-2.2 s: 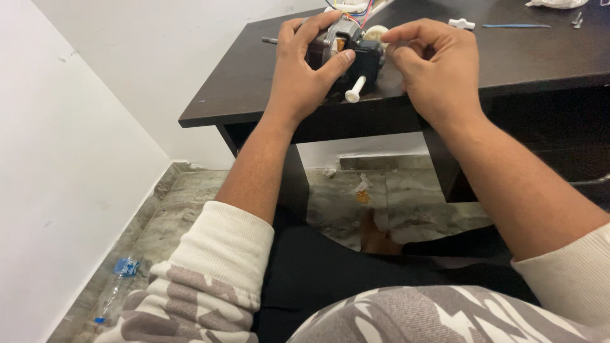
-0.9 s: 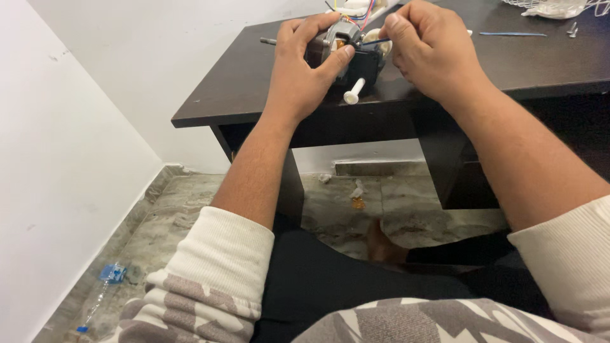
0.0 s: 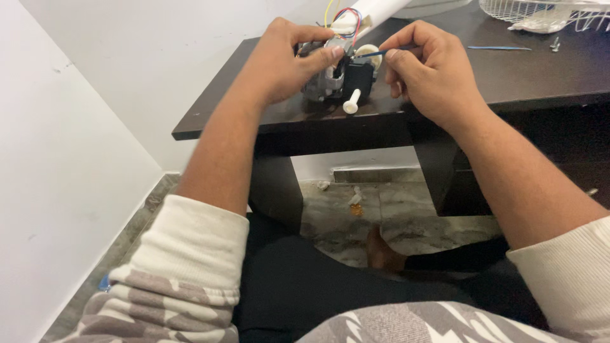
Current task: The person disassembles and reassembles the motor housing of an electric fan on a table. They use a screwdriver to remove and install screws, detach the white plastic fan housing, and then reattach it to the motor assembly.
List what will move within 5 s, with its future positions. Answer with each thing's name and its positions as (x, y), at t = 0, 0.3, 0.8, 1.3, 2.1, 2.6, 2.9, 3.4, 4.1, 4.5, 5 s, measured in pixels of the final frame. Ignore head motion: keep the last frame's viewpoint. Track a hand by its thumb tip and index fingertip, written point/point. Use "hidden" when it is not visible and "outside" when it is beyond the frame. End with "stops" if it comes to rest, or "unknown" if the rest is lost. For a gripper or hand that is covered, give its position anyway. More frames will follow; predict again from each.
white table fan with exposed motor: (341, 52) (331, 45) (341, 52) (339, 60) (335, 65) (340, 66) (340, 66) (340, 66) stops
thin blue pry tool: (383, 52) (379, 52) (377, 55) (369, 71) (363, 71) (366, 75) (370, 71) (370, 73) (367, 64) (367, 63) (364, 69)
left hand: (340, 54)/(329, 37) (343, 20)/(299, 12) (373, 35)/(343, 26) (367, 44)/(346, 20) (345, 39)/(325, 14) (347, 43)/(329, 11) (346, 45)/(327, 8) (353, 42)/(328, 8) (339, 41)/(318, 12) stops
right hand: (391, 52)/(386, 54) (388, 47)/(381, 52) (390, 54)/(385, 52) (379, 74)/(378, 77) (376, 67)/(375, 78) (377, 68)/(377, 80) (382, 65)/(380, 76) (378, 67)/(382, 74) (382, 63)/(376, 63) (378, 56)/(362, 66) (373, 67)/(371, 68)

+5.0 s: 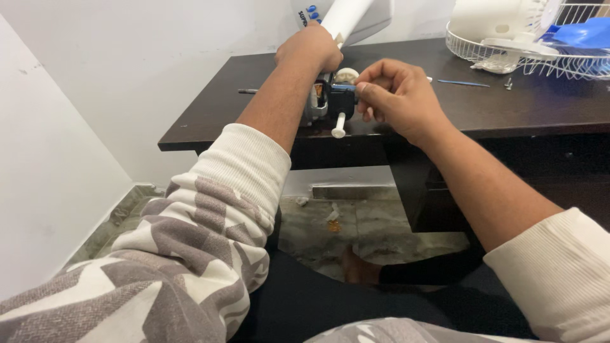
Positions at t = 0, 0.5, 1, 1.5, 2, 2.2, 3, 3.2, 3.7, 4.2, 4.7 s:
thin blue pry tool: (353, 88) (356, 83) (383, 71) (376, 91) hidden hidden hidden hidden hidden hidden hidden
left hand: (331, 62)/(312, 32) (333, 57)/(313, 33) (347, 43)/(316, 34) stops
right hand: (361, 86)/(358, 87) (365, 81)/(365, 84) (398, 71)/(386, 66) (379, 79)/(378, 79) (339, 92)/(344, 81) (340, 92)/(345, 83) (345, 85)/(351, 84) (344, 83)/(347, 77) (341, 83)/(353, 83) (338, 99)/(342, 86) (340, 86)/(346, 79)

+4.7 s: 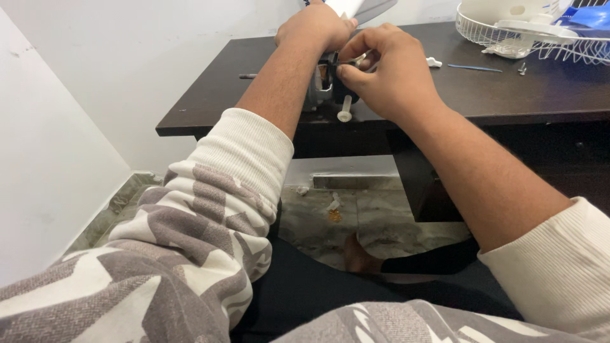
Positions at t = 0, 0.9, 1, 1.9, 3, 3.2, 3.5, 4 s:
white table fan with exposed motor: (328, 63) (326, 63) (326, 64) (326, 62) (325, 65) (325, 64) (319, 60) (314, 63)
thin blue pry tool: hidden hidden hidden hidden (410, 111) (422, 116) (443, 85) (356, 65)
left hand: (351, 22)/(317, 13) (348, 29)/(311, 4) (352, 25)/(317, 10) (347, 22)/(316, 13) (347, 29)/(327, 30) (344, 31)/(322, 27) (348, 26)/(330, 31) (330, 31)/(324, 41)
right hand: (341, 69)/(348, 61) (344, 72)/(353, 68) (345, 75)/(351, 73) (343, 78)/(345, 72) (422, 135)/(418, 116) (436, 125)/(431, 119) (458, 80)/(457, 79) (374, 59)/(367, 68)

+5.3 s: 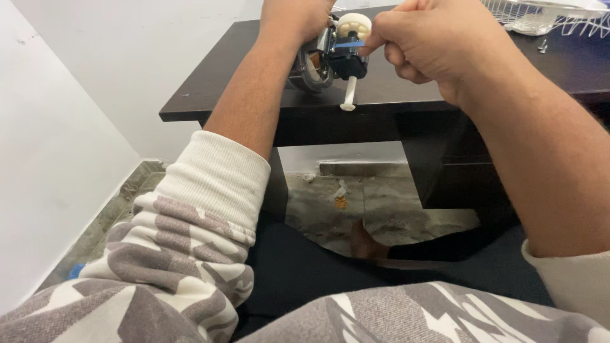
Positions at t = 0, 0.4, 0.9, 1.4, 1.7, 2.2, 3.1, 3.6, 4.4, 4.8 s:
white table fan with exposed motor: (324, 47) (330, 45) (335, 46) (337, 46) (341, 46) (347, 48) (341, 44) (346, 47) stops
thin blue pry tool: (357, 44) (367, 49) (372, 44) (370, 50) (372, 46) (378, 48) (376, 42) (382, 51) stops
left hand: outside/(319, 13) outside/(330, 12) outside/(333, 7) outside/(335, 15) outside/(337, 15) (346, 9)/(334, 15) (333, 23)/(327, 3) (339, 26)/(335, 6) (340, 25)/outside (342, 26)/outside
right hand: (369, 39)/(371, 50) (382, 42)/(380, 55) (378, 29)/(384, 42) (384, 37)/(390, 55) (381, 38)/(386, 56) (391, 34)/(385, 40) (383, 43)/(382, 48) (397, 44)/(387, 53) (395, 42)/(391, 56) (388, 46)/(385, 54)

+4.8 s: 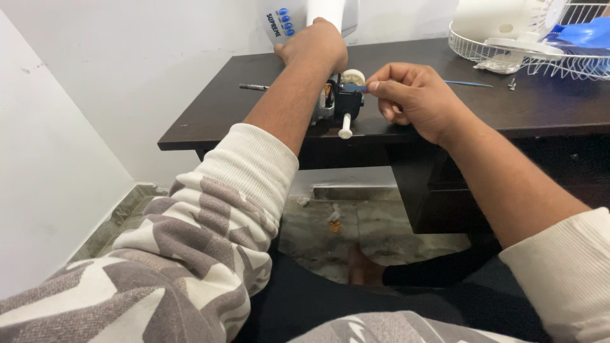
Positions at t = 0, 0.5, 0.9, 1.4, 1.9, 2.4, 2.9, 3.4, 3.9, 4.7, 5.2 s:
left hand: (330, 65)/(313, 32) (329, 64)/(315, 35) (333, 64)/(325, 49) (332, 64)/(324, 51) (335, 66)/(328, 54) stops
right hand: (371, 83)/(369, 90) (366, 93)/(356, 85) (378, 80)/(373, 88) (370, 76)/(369, 88) (374, 83)/(373, 86) (375, 68)/(371, 87) (370, 77)/(368, 93) (369, 73)/(367, 85) (373, 81)/(366, 85) stops

